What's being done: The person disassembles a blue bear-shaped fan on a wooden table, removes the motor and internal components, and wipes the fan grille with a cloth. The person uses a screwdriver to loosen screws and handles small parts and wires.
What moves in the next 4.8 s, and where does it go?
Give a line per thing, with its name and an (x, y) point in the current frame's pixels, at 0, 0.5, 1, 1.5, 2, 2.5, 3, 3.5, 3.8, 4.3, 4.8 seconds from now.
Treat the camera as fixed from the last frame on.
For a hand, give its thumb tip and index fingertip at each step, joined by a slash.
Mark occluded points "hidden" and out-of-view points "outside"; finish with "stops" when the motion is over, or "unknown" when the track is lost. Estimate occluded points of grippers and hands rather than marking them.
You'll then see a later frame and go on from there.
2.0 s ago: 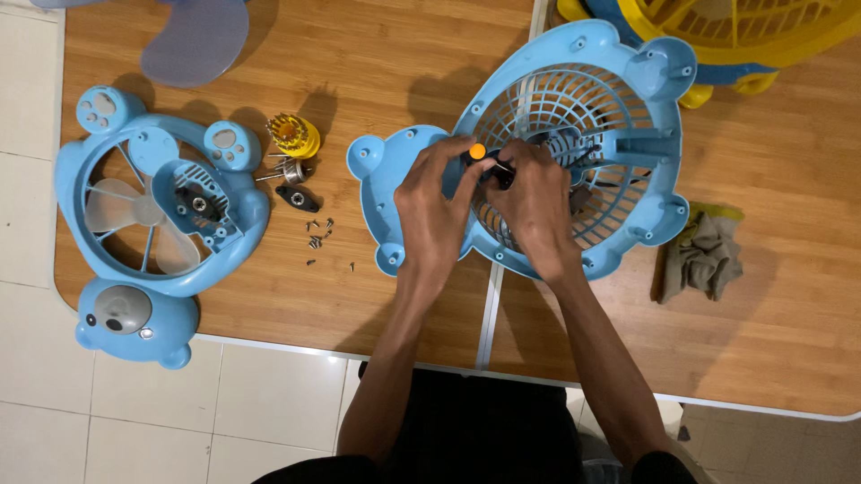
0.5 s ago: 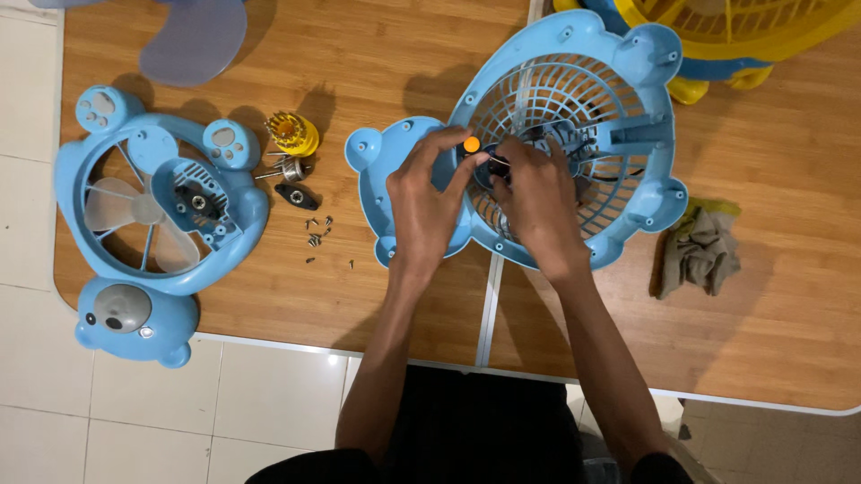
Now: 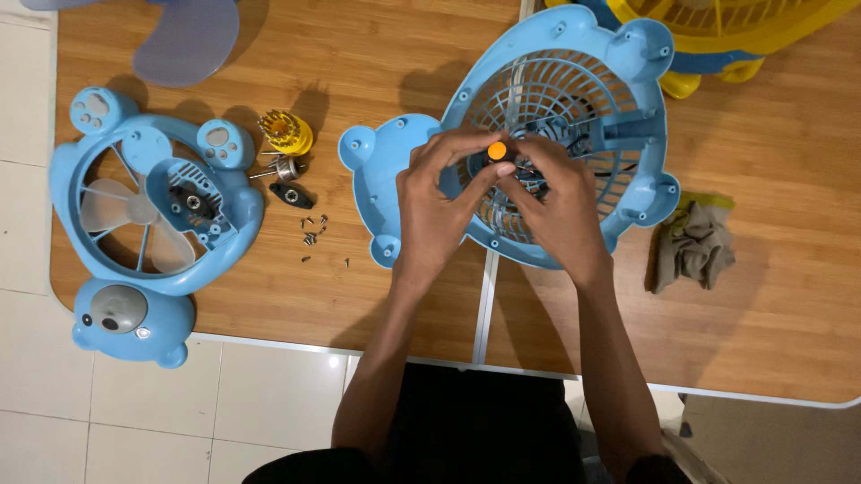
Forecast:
blue bear-shaped rear fan grille housing: (541, 148) (541, 148) (533, 161) (535, 157) (536, 148) (556, 151) (598, 140) (619, 163) (606, 175) (595, 181) (588, 187)
orange and black screwdriver: (498, 153) (525, 153) (452, 195) (456, 257) (564, 208) (584, 209) (633, 208) (681, 237) hidden hidden hidden
round white knob: hidden hidden hidden hidden hidden hidden hidden (577, 122) (577, 122) (577, 122) (510, 173)
dark fan motor with wires: (569, 191) (569, 191) (569, 191) (569, 191) (564, 191) (572, 187) (603, 178) (626, 163) (637, 185) (628, 194) (610, 203)
left hand: (509, 167)/(496, 134) (320, 152)/(320, 136) (344, 169)/(366, 163) (346, 160)/(360, 145) (351, 159)/(373, 194) (386, 177)/(396, 166) (416, 207)/(427, 186) (455, 226)/(445, 205) (451, 224)/(448, 227) (415, 276)/(427, 186) (510, 170)/(511, 124)
right hand: (495, 171)/(506, 135) (513, 166)/(524, 129) (445, 210)/(446, 171) (424, 296)/(451, 175) (532, 229)/(579, 169) (544, 217)/(596, 167) (582, 195)/(638, 163) (636, 208)/(669, 190) (642, 211)/(697, 193) (628, 217)/(691, 198) (616, 226)/(688, 203)

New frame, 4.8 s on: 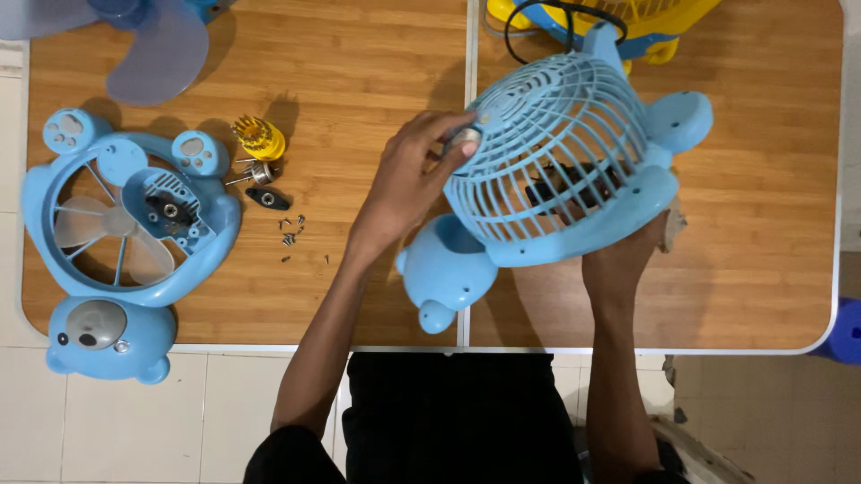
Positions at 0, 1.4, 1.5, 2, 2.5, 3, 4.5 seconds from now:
blue bear-shaped rear fan grille housing: (545, 172) (572, 169) (569, 167) (553, 161) (546, 161) stops
orange and black screwdriver: hidden hidden hidden hidden (596, 245) (659, 241) (621, 165)
round white knob: (465, 140) (525, 140) (526, 141) (539, 139) (546, 139) (540, 147) (550, 160)
dark fan motor with wires: (568, 188) (599, 197) (594, 199) (568, 198) (558, 199) hidden hidden
left hand: (471, 153)/(469, 116) (552, 236)/(523, 124) (546, 233)/(525, 125) (533, 233)/(539, 131) (529, 232)/(546, 135) (521, 232)/(536, 141) (525, 183)/(522, 154)
right hand: (572, 199)/(629, 173) (579, 220)/(669, 180) (577, 220)/(678, 184) (567, 216)/(588, 188) (572, 231)/(589, 213) (639, 224)/(649, 223) (612, 149)/(598, 155)

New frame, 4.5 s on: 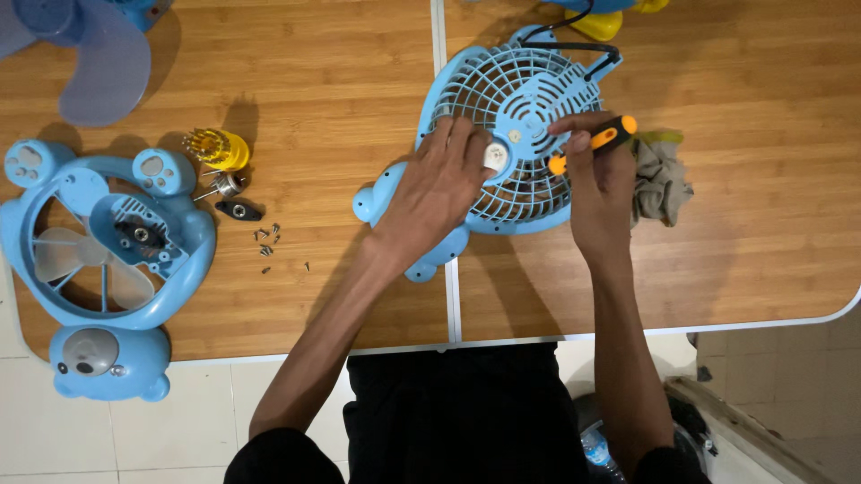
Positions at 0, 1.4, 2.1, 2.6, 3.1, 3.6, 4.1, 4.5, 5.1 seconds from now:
orange and black screwdriver: (589, 144) (541, 199) (520, 193) (542, 195) (522, 197) (520, 203) (540, 193) (519, 202) (513, 206)
right hand: (576, 127)/(563, 133) (519, 198)/(535, 186) (516, 206)/(520, 192) (525, 191)/(544, 189) (518, 211)/(521, 193) (512, 211)/(521, 199) (524, 193)/(543, 191) (514, 215)/(520, 199) (503, 214)/(515, 200)

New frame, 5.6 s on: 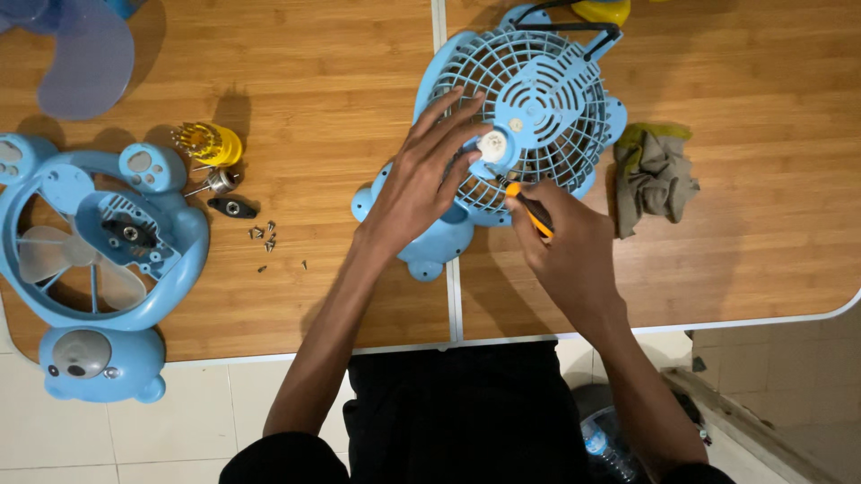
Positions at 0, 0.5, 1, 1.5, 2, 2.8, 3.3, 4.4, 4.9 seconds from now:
orange and black screwdriver: (526, 207) (512, 205) (526, 201) (510, 191) (511, 200) (532, 188) (542, 185) (554, 183) (553, 187)
left hand: (475, 157)/(488, 130) (471, 161)/(503, 132) (486, 162)/(496, 131) (488, 166)/(498, 131) (487, 164)/(496, 130) (487, 159)/(493, 125) (495, 167)/(488, 125) stops
right hand: (508, 203)/(522, 195) (499, 205)/(510, 204) (511, 203)/(527, 199) (504, 204)/(512, 202) (501, 212)/(514, 196) (519, 189)/(536, 181) (533, 188)/(549, 184) (534, 184)/(550, 176) (532, 185)/(549, 183)

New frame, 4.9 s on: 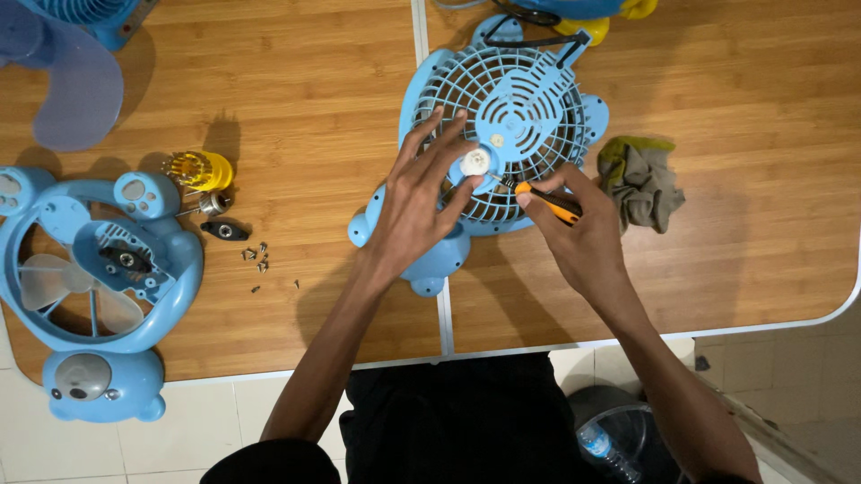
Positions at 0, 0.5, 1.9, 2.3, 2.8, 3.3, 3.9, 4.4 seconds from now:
orange and black screwdriver: (542, 199) (542, 203) (533, 212) (525, 214) (524, 214) (520, 216) (525, 215) (394, 216)
round white knob: (475, 163) (475, 163) (472, 160) (472, 162) (476, 158) (475, 162) (450, 146) (337, 174)
left hand: (477, 182)/(474, 146) (477, 183)/(477, 148) (474, 178)/(471, 142) (475, 179)/(472, 144) (480, 180)/(473, 138) (476, 168)/(466, 134) (437, 137)/(443, 123) (312, 172)/(310, 166)
right hand: (521, 198)/(537, 196) (524, 201)/(535, 201) (516, 208)/(527, 208) (509, 208)/(520, 206) (511, 210)/(517, 207) (507, 214)/(517, 205) (511, 210)/(523, 201) (384, 219)/(390, 195)

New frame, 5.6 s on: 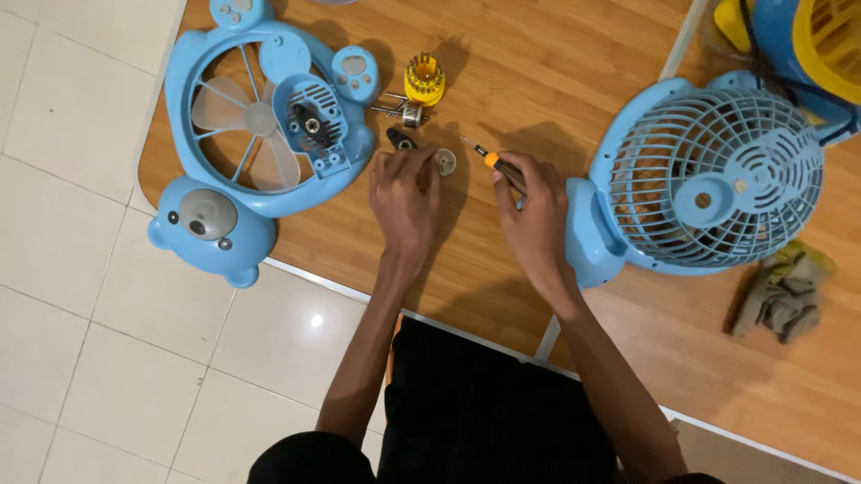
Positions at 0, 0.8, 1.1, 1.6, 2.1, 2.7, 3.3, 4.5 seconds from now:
blue bear-shaped rear fan grille housing: (700, 181) (701, 192) (697, 188) (703, 184) (706, 181) (741, 196) (767, 186) (710, 130)
orange and black screwdriver: (504, 169) (764, 264) (771, 264) (816, 272) (833, 285) (835, 311) outside (777, 233)
left hand: (436, 160)/(435, 148) (618, 311)/(645, 256) (617, 286)/(636, 251) (615, 279)/(643, 242) (610, 280)/(641, 241) (633, 289)/(679, 249) (666, 250)/(737, 236) (699, 132)/(762, 95)
right hand: (497, 174)/(504, 158) (754, 256)/(774, 242) (763, 258)/(782, 247) (809, 265)/(824, 247) (820, 275)/(826, 257) (834, 273)/outside outside (784, 207)/(817, 188)

